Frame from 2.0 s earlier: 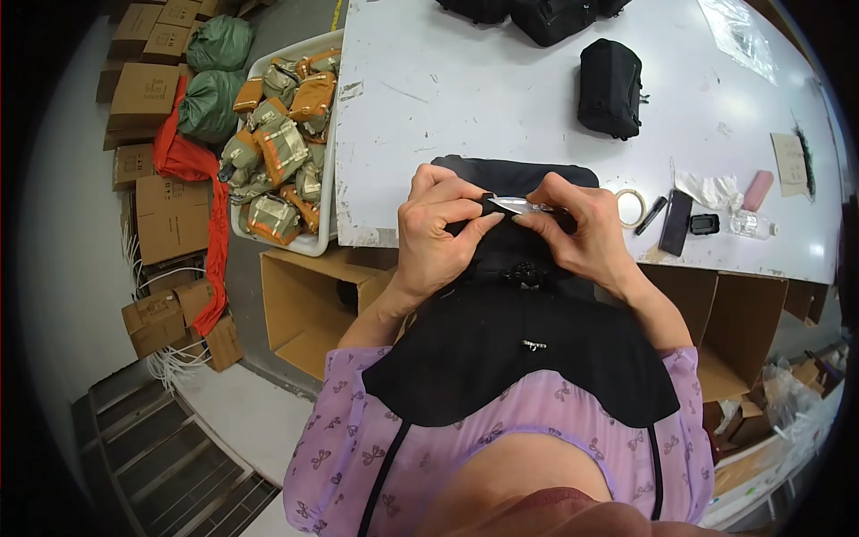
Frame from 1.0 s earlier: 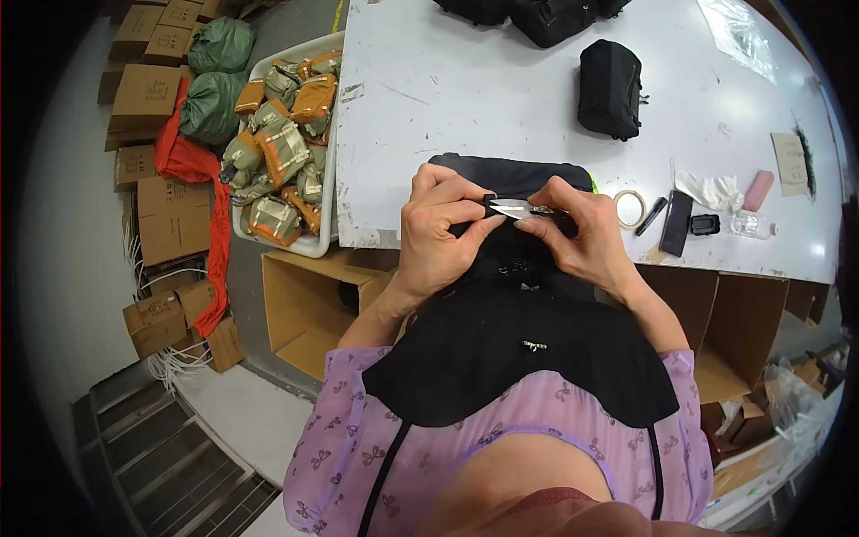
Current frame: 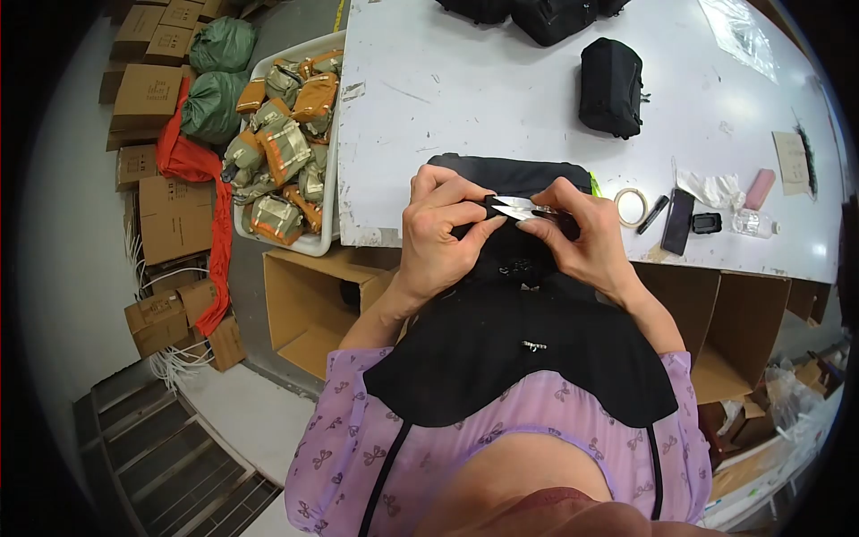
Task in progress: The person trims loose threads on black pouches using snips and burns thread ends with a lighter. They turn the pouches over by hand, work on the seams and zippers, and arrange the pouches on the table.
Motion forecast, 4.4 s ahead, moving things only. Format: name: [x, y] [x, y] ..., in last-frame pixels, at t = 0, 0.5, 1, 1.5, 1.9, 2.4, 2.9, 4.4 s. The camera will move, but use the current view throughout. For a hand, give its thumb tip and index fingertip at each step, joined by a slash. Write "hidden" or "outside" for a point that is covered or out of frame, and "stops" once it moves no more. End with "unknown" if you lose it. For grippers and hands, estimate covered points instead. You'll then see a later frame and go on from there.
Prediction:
black pouch: [514, 223] [508, 223] [510, 227] [482, 206] [464, 207] [466, 209] [476, 206] [491, 187]
metal thread snips: [525, 208] [530, 200] [527, 220] [578, 166] [579, 192] stops
green lighter: [595, 185] [595, 185] [595, 185] [590, 179] [588, 177] [549, 129] hidden hidden
right hand: [525, 222]/[545, 208] [534, 215]/[553, 207] [529, 228]/[547, 219] [577, 176]/[584, 164] [590, 184]/[594, 176] [540, 150]/[540, 146] [491, 179]/[508, 208] [507, 165]/[539, 188]

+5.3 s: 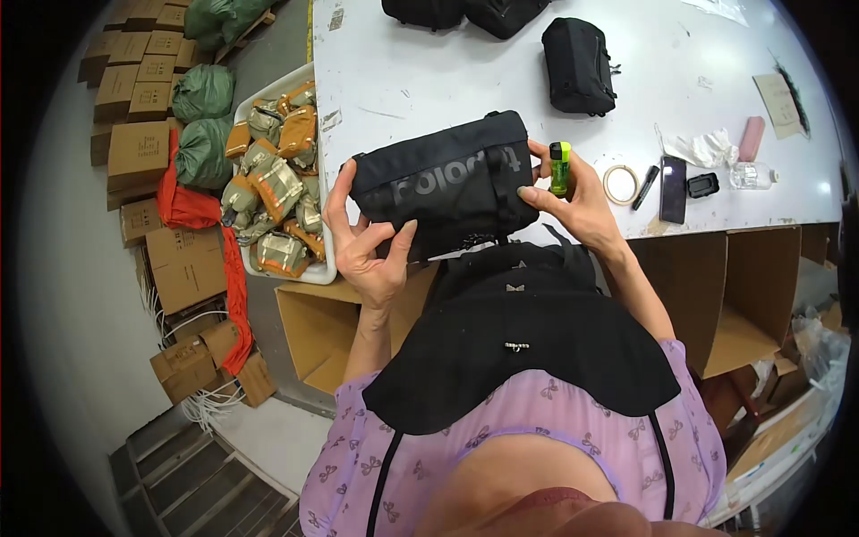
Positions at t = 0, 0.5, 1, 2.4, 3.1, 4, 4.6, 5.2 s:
black pouch: [443, 185] [443, 187] [452, 198] [462, 206] [463, 210] [495, 226] [482, 227] [475, 227]
green lighter: [558, 168] [563, 174] [575, 158] [597, 159] [551, 199] [586, 167] [562, 168] [586, 169]
left hand: [419, 220]/[403, 232] [414, 225]/[397, 241] [407, 234]/[392, 248] [416, 241]/[397, 260] [422, 244]/[406, 260] [417, 237]/[415, 246] [404, 236]/[402, 247] [404, 249]/[390, 262]
right hand: [522, 193]/[536, 172] [524, 198]/[545, 186] [553, 158]/[556, 177] [568, 158]/[567, 159] [564, 193]/[566, 185] [563, 174]/[559, 181] [568, 177]/[570, 167] [563, 189]/[565, 174]

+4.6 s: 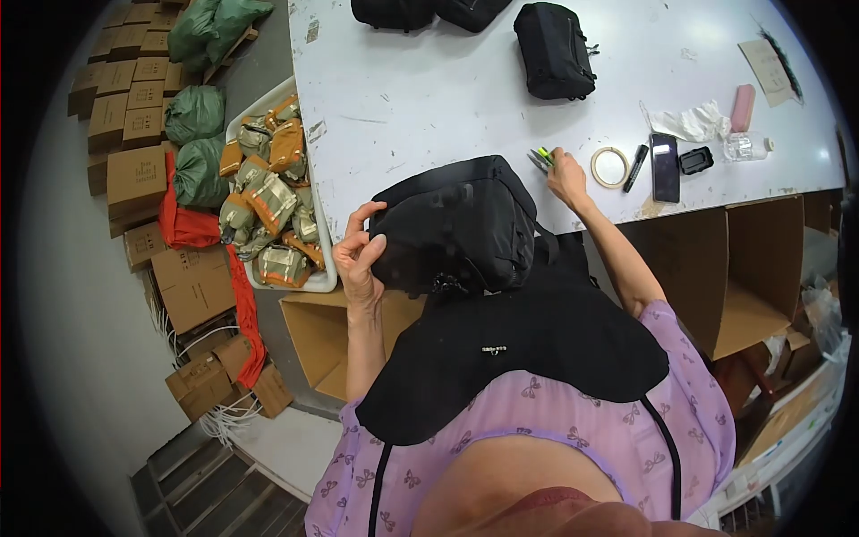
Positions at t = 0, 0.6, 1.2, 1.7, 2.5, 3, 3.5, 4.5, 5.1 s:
black pouch: [454, 226] [441, 227] [443, 226] [482, 231] [507, 215] [482, 189] [478, 187] [489, 180] [489, 180]
green lighter: [546, 156] [567, 154] stops
roll of masking tape: [609, 166] [609, 166] [609, 166] [609, 166] [609, 166] [609, 166] [613, 160] [599, 177] [593, 189]
left hand: [380, 242]/[379, 253] [377, 254]/[365, 268] [390, 256]/[374, 270] [410, 247]/[409, 253] [438, 222]/[425, 232] [447, 180]/[443, 185] [452, 184]/[435, 165] [592, 194]/[586, 182] [583, 201]/[580, 200]
right hand: [553, 165]/[554, 155] [550, 177]/[550, 162] [546, 172]/[545, 159] [549, 204]/[553, 195] [594, 192]/[596, 199] [559, 169]/[561, 164] [601, 174]/[606, 170] [598, 210]/[603, 201] [597, 213]/[598, 204]

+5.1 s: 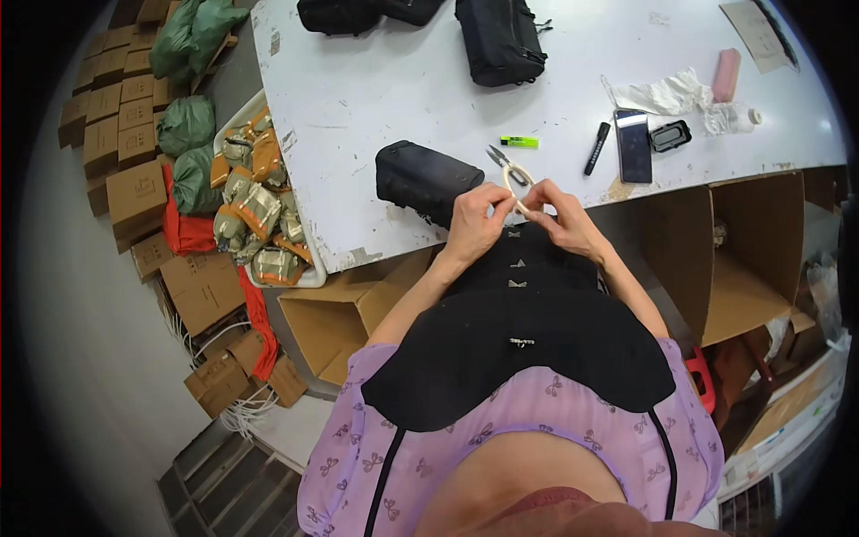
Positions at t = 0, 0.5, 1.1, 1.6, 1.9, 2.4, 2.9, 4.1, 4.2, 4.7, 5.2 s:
black pouch: [425, 181] [425, 181] [425, 181] [422, 180] [411, 176] [411, 205] [396, 230] [397, 230] [396, 229] stops
roll of masking tape: [518, 188] [525, 206] [524, 223] [578, 139] stops
left hand: [511, 200]/[509, 199] [522, 213]/[521, 214] [509, 211]/[511, 226] [456, 215]/[432, 178] [432, 199]/[411, 166] [409, 196]/[364, 159] [367, 196]/[380, 197] [380, 208]/[378, 207] [379, 208]/[376, 207] [375, 207]/[368, 205] [370, 207]/[361, 198]
right hand: [530, 211]/[531, 201] [532, 210]/[526, 205] [520, 194]/[515, 201] [559, 153]/[557, 119] [508, 161]/[508, 132] [444, 182]/[444, 169] [425, 193]/[423, 189] [416, 200]/[422, 190] [414, 199]/[421, 189] stops

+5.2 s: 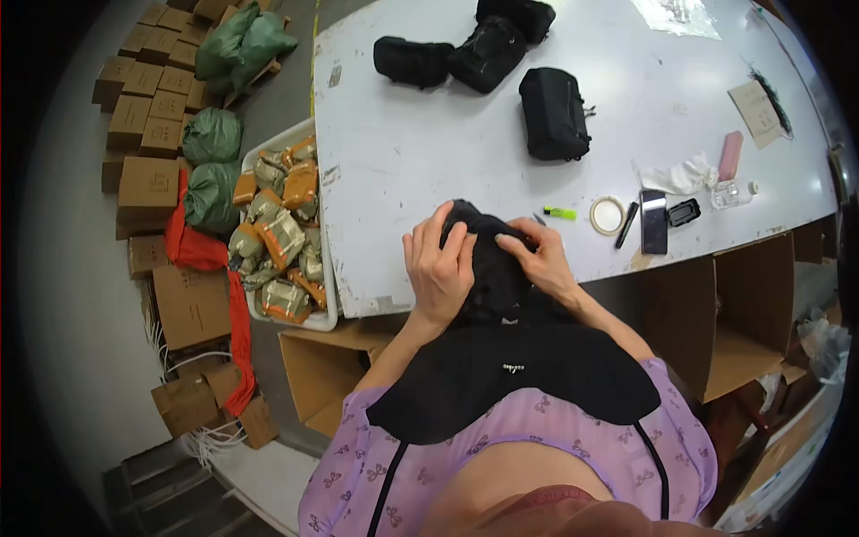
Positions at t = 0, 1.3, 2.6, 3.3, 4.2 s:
black pouch: [490, 262] [749, 256] hidden hidden hidden
left hand: [467, 237]/[462, 227] [505, 235]/[500, 220] outside unknown
right hand: [501, 240]/[502, 234] [767, 305]/[763, 296] [583, 256]/[577, 253] unknown

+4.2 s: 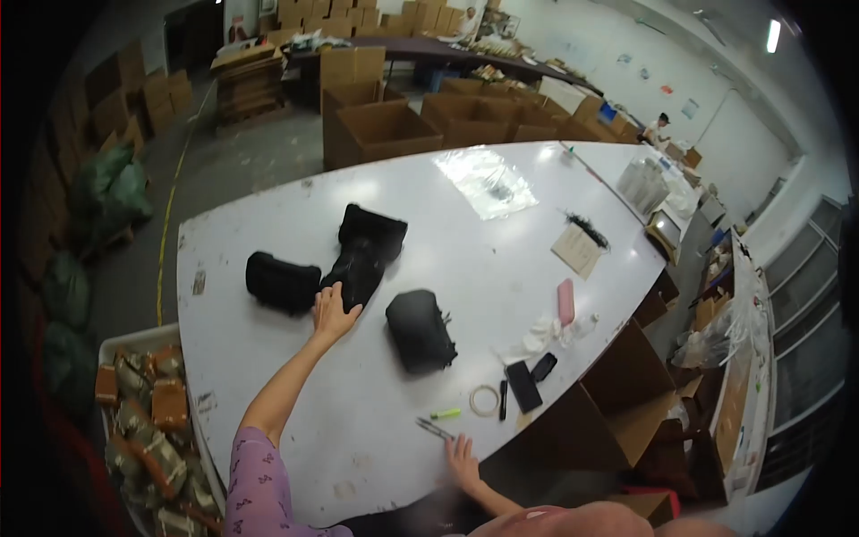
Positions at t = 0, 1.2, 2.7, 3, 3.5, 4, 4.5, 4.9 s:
black pouch: [282, 282] [302, 291] hidden [303, 324] stops
black pouch: [352, 279] [365, 316] [364, 337] stops
black pouch: [373, 231] [373, 231] [339, 281] [339, 382] [359, 462] [385, 462] [385, 483] [396, 519]
left hand: [357, 310]/[340, 285] [380, 312]/[353, 305] [309, 273]/[313, 265] [292, 380]/[305, 371] [311, 463]/[325, 453] [323, 485]/[315, 447] [346, 485]/[329, 484] [361, 526]/[344, 492]
right hand: [440, 479]/[450, 437] [439, 480]/[450, 437] [441, 481]/[452, 437] [448, 472]/[450, 435] [402, 477]/[406, 456] [439, 446]/[423, 452] [442, 472]/[432, 456] [437, 505]/[435, 491]

